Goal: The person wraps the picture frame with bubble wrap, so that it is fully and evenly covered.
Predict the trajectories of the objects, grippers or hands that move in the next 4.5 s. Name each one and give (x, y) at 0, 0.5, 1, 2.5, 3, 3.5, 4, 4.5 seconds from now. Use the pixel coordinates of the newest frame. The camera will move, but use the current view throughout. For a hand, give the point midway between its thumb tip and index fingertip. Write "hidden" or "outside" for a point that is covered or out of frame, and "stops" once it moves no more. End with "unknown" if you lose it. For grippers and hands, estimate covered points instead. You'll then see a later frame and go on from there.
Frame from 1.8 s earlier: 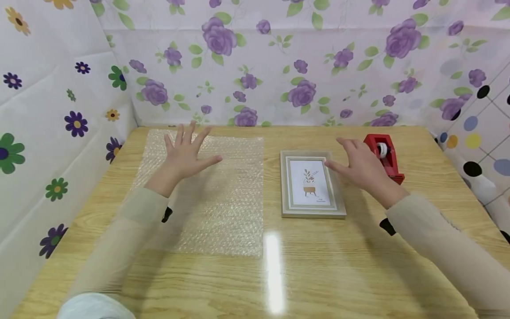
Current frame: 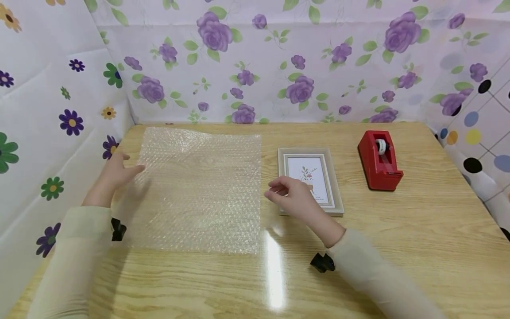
clear bubble wrap sheet: (196, 185) (196, 185) (197, 185) (197, 187) (200, 184) (202, 187) (207, 189) (211, 189)
left hand: (135, 160) (139, 169) (140, 176) (142, 180) (143, 180) (140, 181) (142, 185) (147, 194)
right hand: (264, 190) (257, 197) (255, 197) (252, 206) (259, 196) (260, 200) (272, 193) (282, 180)

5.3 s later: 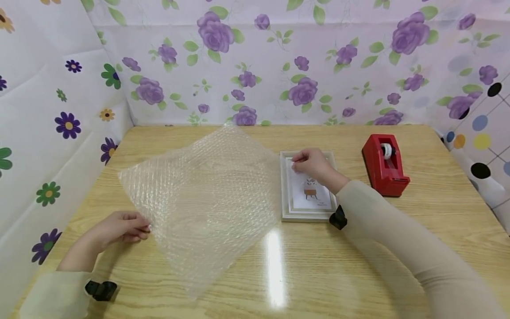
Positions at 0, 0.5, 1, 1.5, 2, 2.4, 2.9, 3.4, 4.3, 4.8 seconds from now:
clear bubble wrap sheet: (214, 198) (213, 200) (213, 200) (214, 199) (215, 198) (215, 199) (216, 198) (217, 198) (219, 199) (227, 196)
beige picture frame with plant print: (312, 184) (312, 184) (312, 184) (312, 184) (312, 184) (312, 185) (311, 186) (312, 186) (327, 175) (339, 161)
left hand: (151, 223) (147, 222) (123, 193) (128, 185) (127, 185) (128, 187) (128, 188) (128, 188) (130, 187) (136, 185)
right hand: (289, 165) (293, 160) (312, 159) (330, 172) (331, 187) (332, 188) (331, 184) (331, 182) (349, 171) (363, 162)

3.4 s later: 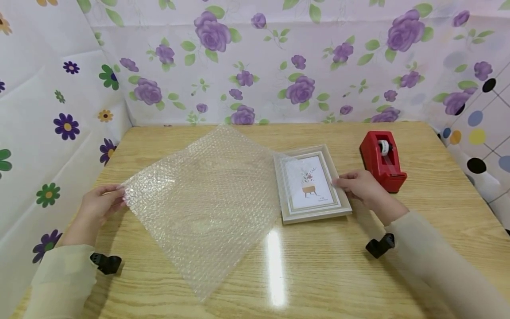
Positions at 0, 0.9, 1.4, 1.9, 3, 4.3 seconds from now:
clear bubble wrap sheet: (216, 197) (218, 198) (226, 195) (238, 193) (272, 190) (274, 191)
beige picture frame with plant print: (310, 183) (325, 172) (336, 158) (341, 150) (301, 160) (280, 176)
left hand: (127, 188) (129, 187) (136, 185) (147, 183) (181, 185) (183, 188)
right hand: (329, 180) (346, 169) (360, 159) (369, 150) (325, 159) (300, 172)

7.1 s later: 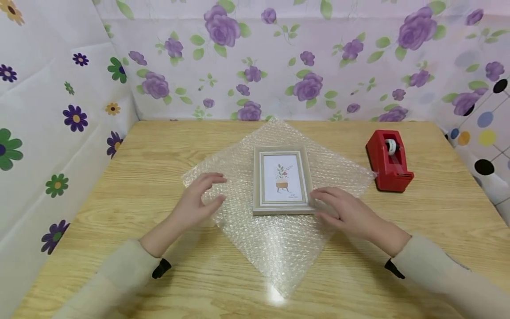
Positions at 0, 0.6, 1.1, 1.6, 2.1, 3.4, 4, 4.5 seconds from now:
beige picture frame with plant print: (282, 179) (282, 179) (282, 179) (285, 186) (287, 190) stops
left hand: (224, 189) (255, 237) (254, 239) (252, 247) (256, 243) (258, 208) (254, 207) (258, 199)
right hand: (309, 203) (312, 229) (310, 225) (313, 226) (312, 227) (313, 213) (312, 211) (300, 215)

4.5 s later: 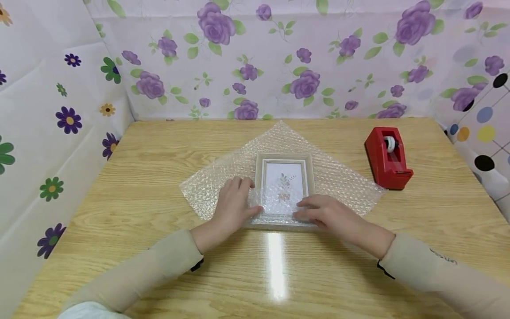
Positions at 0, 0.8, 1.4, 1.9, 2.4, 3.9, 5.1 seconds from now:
left hand: (255, 200) (273, 230) (273, 232) unknown
right hand: (298, 215) (298, 212) (298, 155) (295, 144) (297, 139) (284, 148) (285, 170)

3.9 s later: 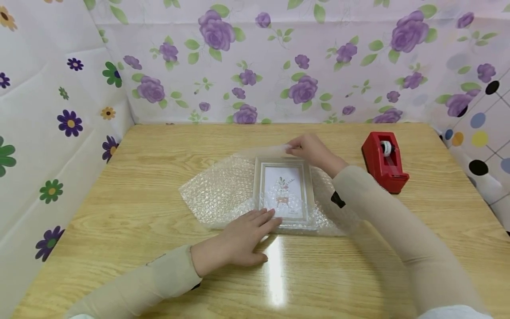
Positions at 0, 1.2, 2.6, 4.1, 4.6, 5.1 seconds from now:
right hand: (283, 151) (284, 173) (280, 199) stops

